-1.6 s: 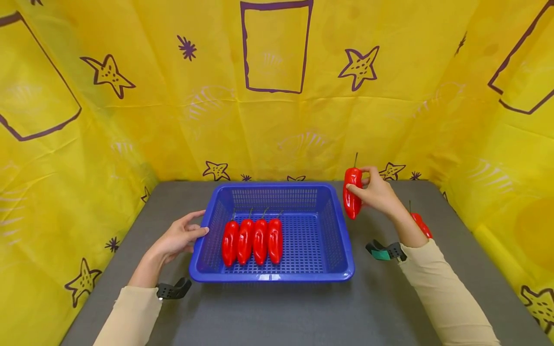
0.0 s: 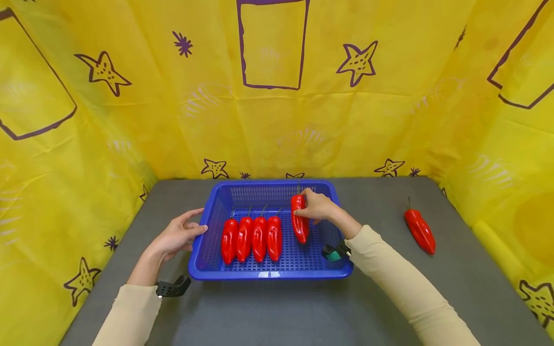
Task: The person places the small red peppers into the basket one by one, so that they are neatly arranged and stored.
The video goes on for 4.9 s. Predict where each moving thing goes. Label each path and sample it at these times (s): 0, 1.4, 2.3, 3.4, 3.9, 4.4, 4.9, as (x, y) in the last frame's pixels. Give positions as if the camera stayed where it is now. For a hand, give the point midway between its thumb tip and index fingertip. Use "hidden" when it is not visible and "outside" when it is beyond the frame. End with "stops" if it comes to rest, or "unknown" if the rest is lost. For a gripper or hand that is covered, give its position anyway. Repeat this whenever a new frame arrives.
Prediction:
small red pepper: (299, 219) (289, 237) stops
right hand: (295, 207) (285, 227) (288, 213) (333, 185) (367, 183) (404, 187) (425, 196)

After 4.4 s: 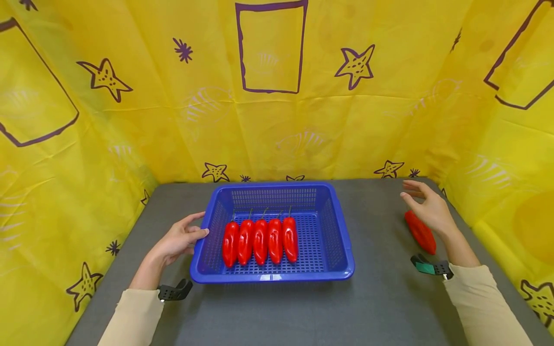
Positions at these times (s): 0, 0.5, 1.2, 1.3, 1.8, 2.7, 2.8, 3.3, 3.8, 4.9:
small red pepper: (420, 233) (420, 233) (420, 233) (419, 232) (419, 232) (409, 223) (405, 221) (390, 212) (374, 205) (332, 199)
right hand: (403, 188) (424, 197) (424, 216) (423, 217) (420, 222) (409, 209) (407, 207) (390, 198) (372, 190) (329, 182)

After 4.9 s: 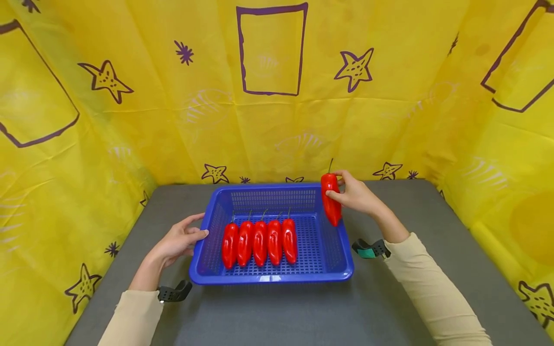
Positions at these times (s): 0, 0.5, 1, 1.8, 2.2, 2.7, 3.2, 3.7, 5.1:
small red pepper: (332, 200) (316, 204) (308, 218) (305, 230) (306, 235) (306, 236) (305, 236) (305, 237) hidden
right hand: (328, 183) (313, 189) (302, 204) (298, 216) (299, 223) stops

